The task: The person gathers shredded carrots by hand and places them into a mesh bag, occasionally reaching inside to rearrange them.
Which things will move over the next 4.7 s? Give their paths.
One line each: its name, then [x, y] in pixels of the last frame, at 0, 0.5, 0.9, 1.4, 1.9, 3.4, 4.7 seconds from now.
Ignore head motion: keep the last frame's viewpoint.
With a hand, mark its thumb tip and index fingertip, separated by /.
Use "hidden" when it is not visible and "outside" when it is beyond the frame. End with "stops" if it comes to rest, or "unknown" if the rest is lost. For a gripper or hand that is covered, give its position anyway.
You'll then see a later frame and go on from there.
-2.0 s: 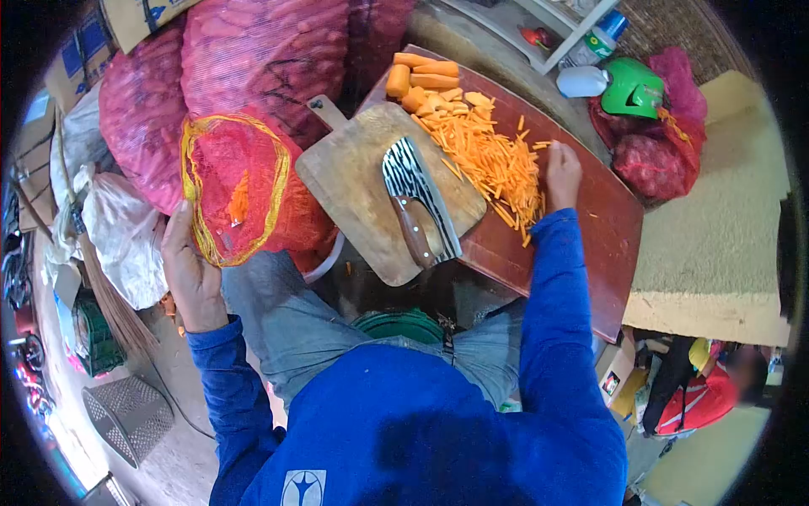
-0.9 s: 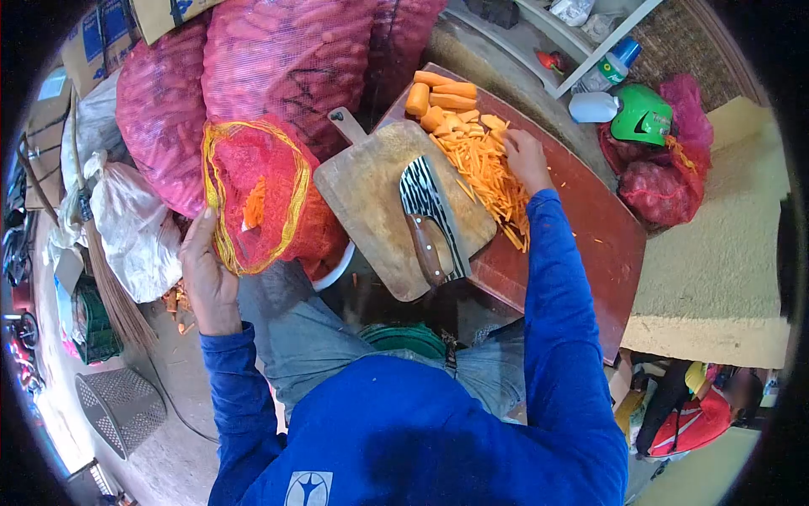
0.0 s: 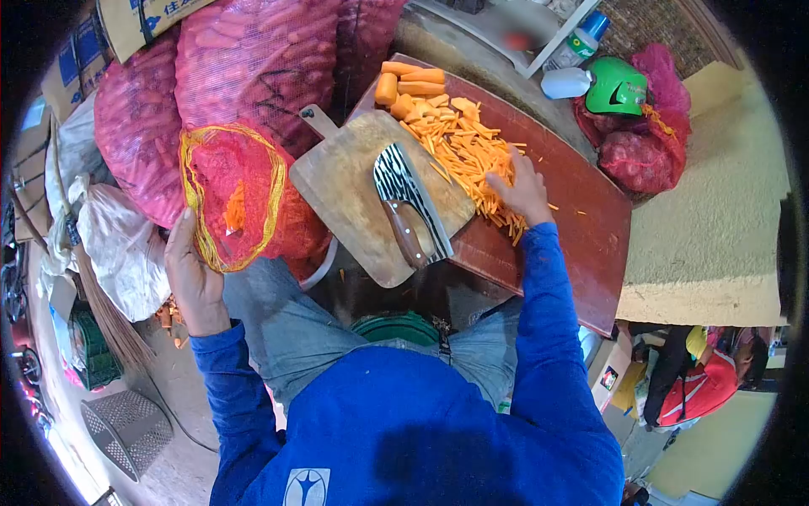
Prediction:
red mesh bag with yellow rim: [243, 199] [243, 200] [247, 197] [244, 197] [232, 215] [248, 197] hidden
pile of shredded carrots: [473, 158] [443, 172] [443, 172] [443, 172] [443, 172] [475, 155] [454, 153]
handful of shredded carrots: hidden [496, 173] [531, 161] [496, 119] [223, 173] hidden hidden
right hand: [488, 177]/[511, 148] [493, 182]/[495, 154] [529, 170]/[534, 152] [494, 125]/[493, 102] [210, 184]/[212, 159] [482, 181]/[522, 150] [477, 177]/[483, 159]

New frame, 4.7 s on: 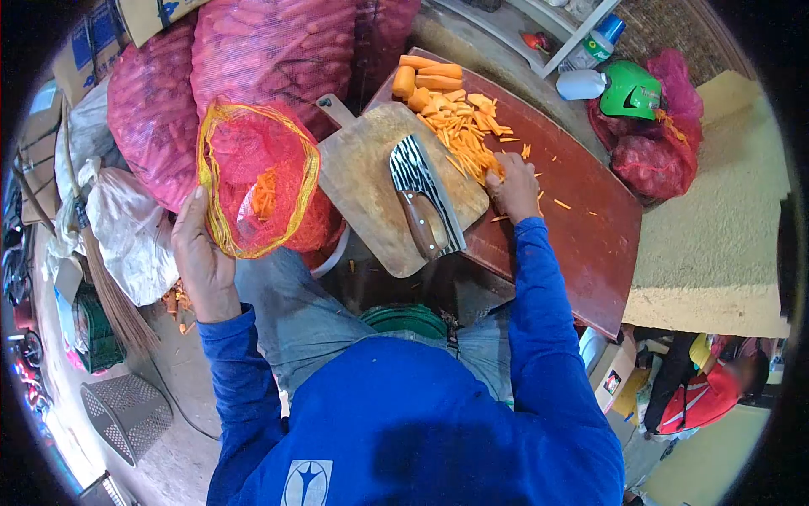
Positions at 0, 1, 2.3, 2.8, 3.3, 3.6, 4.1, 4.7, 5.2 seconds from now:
pile of shredded carrots: [470, 147] [493, 186] [493, 186] [509, 167] [506, 186] [507, 179] [503, 185] stops
handful of shredded carrots: [493, 167] [365, 91] hidden hidden hidden hidden hidden hidden hidden
right hand: [492, 172]/[498, 155] [360, 94]/[355, 76] [290, 167]/[284, 166] [449, 149]/[447, 132] [532, 208]/[542, 183] [514, 213]/[539, 178] [519, 167]/[520, 158] [517, 180]/[523, 174] [523, 165]/[523, 162]

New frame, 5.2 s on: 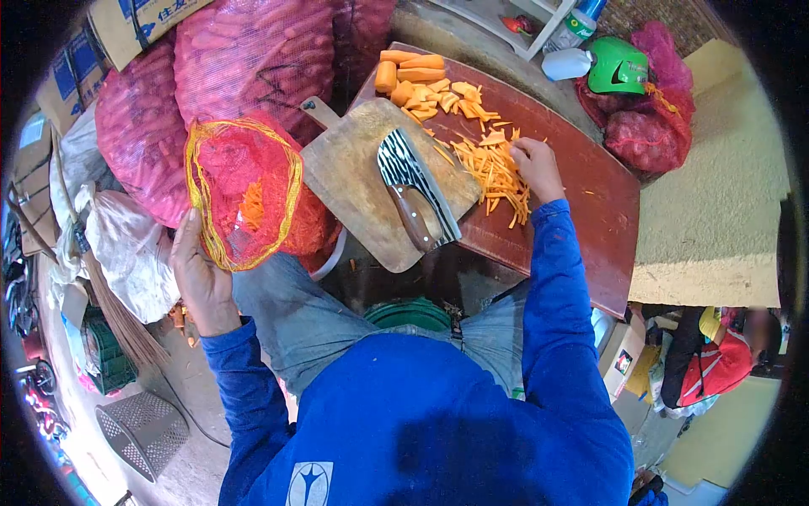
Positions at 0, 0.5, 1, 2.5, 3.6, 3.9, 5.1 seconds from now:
pile of shredded carrots: [493, 170] [493, 170] [493, 170] [493, 170] [505, 174] [501, 181] [522, 173]
right hand: [513, 149]/[513, 146] [502, 144]/[508, 140] [465, 105]/[466, 119] [488, 146]/[488, 142] [464, 152]/[459, 135] [478, 163]/[478, 150] [446, 154]/[450, 153]

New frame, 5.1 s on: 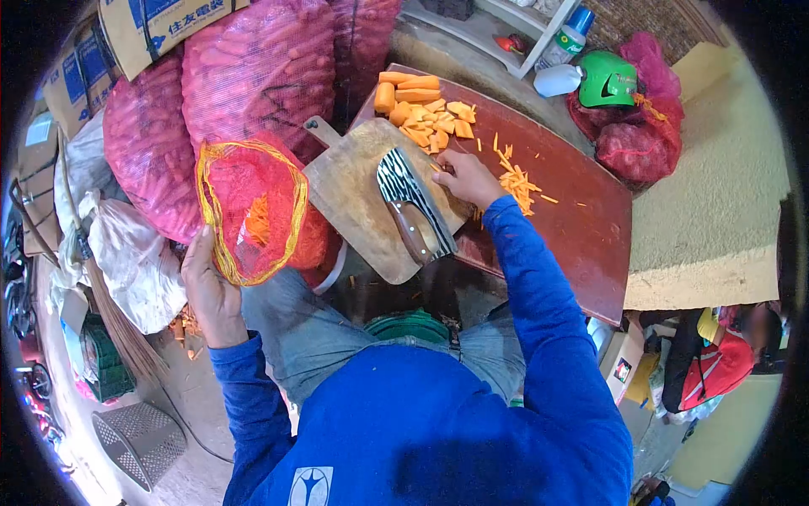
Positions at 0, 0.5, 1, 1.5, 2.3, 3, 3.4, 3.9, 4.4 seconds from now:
pile of shredded carrots: [514, 187] [511, 184] [501, 201] [511, 191] [502, 174] [496, 186] stops
handful of shredded carrots: hidden hidden hidden hidden hidden [525, 165] [464, 131] [230, 199] hidden
left hand: [203, 230]/[212, 216] [206, 225]/[216, 211] [203, 231]/[212, 217] [204, 232]/[211, 219] [195, 232]/[204, 216] [194, 229]/[201, 214] [200, 220]/[201, 204] stops
right hand: [441, 171]/[446, 170] [459, 172]/[452, 164] [493, 205]/[492, 186] [524, 198]/[538, 176] [495, 186]/[515, 162] [523, 166]/[523, 155] [452, 118]/[450, 103] [227, 203]/[225, 181] [251, 219]/[259, 203]

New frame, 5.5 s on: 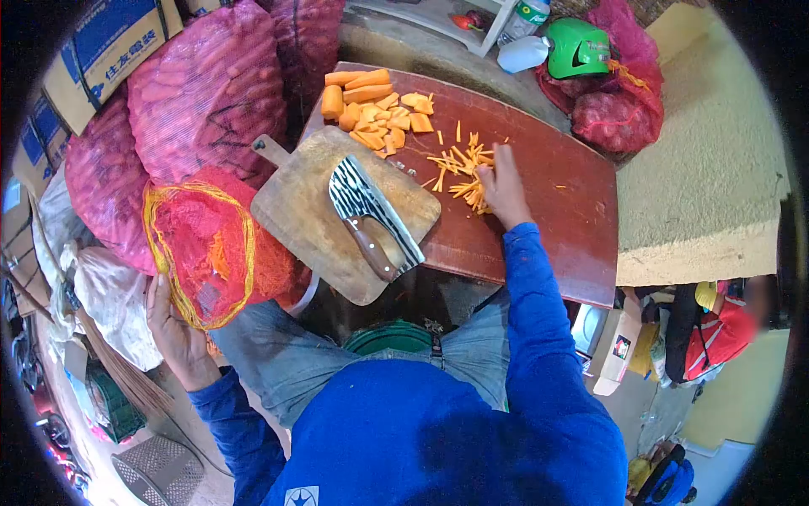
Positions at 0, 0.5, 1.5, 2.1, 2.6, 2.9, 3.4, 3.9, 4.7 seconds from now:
pile of shredded carrots: [465, 171] [471, 175] [477, 187] [475, 192] [470, 182] [468, 178] [476, 196] stops
handful of shredded carrots: hidden hidden hidden hidden hidden hidden [509, 169] [261, 183] hidden
right hand: [491, 165]/[509, 149] [496, 162]/[502, 147] [477, 167]/[475, 158] [482, 183]/[481, 174] [468, 191]/[476, 162] [479, 183]/[484, 172] [500, 165]/[500, 161] [245, 158]/[249, 165] [270, 243]/[265, 234]

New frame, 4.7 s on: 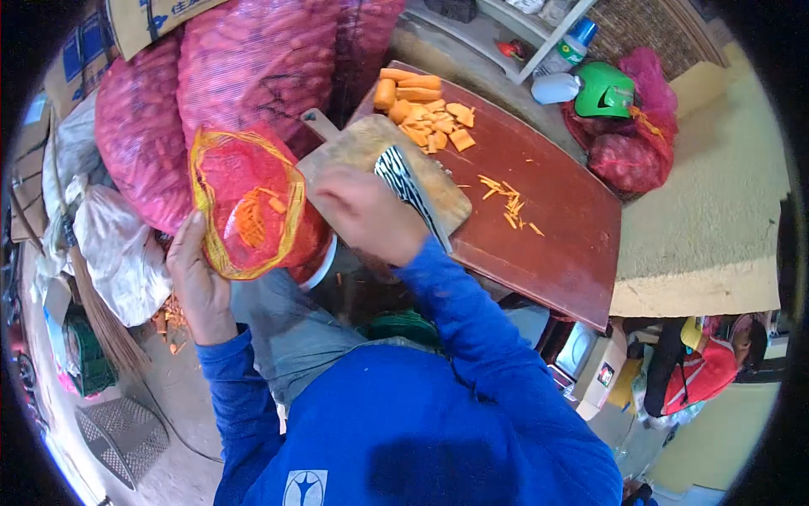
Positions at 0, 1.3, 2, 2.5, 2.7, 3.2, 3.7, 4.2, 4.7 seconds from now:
knife with striped blade and wooden handle: [410, 190] [410, 190] [410, 190] [427, 204] [503, 203] [517, 228] [563, 250] [508, 217] [493, 192]
pile of shredded carrots: [508, 202] [494, 193] [506, 197] [506, 197] [506, 197] [506, 197] [509, 199] [496, 177] [477, 148]
left hand: [197, 216]/[205, 202] [200, 227]/[207, 213] [193, 229]/[191, 214] [198, 231]/[178, 215] [323, 248]/[313, 223] [485, 272]/[490, 243] [522, 214]/[504, 179] [531, 202]/[514, 176] [500, 172]/[489, 144]
right hand: [330, 198]/[327, 188] [478, 191]/[483, 185] [450, 212]/[447, 195] [448, 241]/[447, 205] [506, 240]/[511, 211] [528, 241]/[531, 219] [571, 254]/[567, 248] [520, 216]/[514, 213] [506, 189]/[494, 182]

